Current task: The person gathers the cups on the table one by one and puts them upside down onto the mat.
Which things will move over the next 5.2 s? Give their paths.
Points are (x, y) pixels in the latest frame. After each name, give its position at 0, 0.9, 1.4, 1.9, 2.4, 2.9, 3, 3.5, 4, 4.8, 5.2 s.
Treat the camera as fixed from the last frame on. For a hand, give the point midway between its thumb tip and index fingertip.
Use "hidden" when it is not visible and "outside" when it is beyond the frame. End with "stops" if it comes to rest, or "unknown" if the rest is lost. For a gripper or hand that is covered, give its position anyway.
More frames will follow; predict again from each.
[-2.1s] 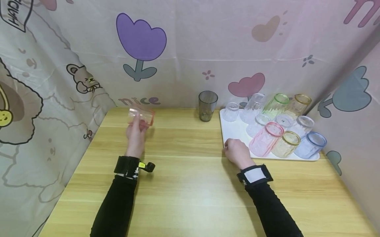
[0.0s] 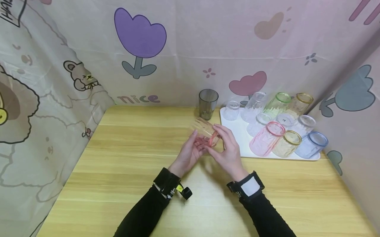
small pink transparent cup: (205, 132) (232, 115) (234, 119) stops
left hand: (204, 135) (231, 155) (234, 156) (233, 156) (233, 157) (233, 156) (232, 154) (219, 137) (206, 121) (206, 102) (209, 100)
right hand: (213, 137) (238, 109) (240, 112) (240, 115) (241, 115) (240, 110) (240, 110) (230, 128) (230, 148) (231, 151) (233, 152)

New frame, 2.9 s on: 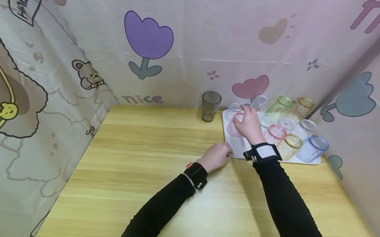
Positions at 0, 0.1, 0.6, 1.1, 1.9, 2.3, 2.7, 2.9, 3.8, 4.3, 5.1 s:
tall smoky gray cup: (210, 107) (210, 107) (210, 107) (210, 107) (211, 106) (211, 106) (209, 107) (206, 106) (192, 110) (193, 115) (205, 128)
left hand: (235, 157) (234, 155) (221, 138) (209, 122) (210, 103) (212, 102) (210, 102) (207, 102) (187, 106) (184, 114) (199, 126)
right hand: (243, 112) (243, 112) (232, 129) (232, 149) (233, 153) (235, 153) (235, 154) (235, 154) (232, 153) (224, 132) (217, 128)

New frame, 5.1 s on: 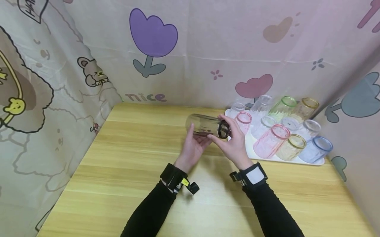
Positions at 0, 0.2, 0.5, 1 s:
tall smoky gray cup: (208, 126) (212, 125) (228, 123) (245, 131)
left hand: (202, 125) (204, 128) (199, 131) (180, 134)
right hand: (219, 126) (225, 125) (239, 121) (253, 124)

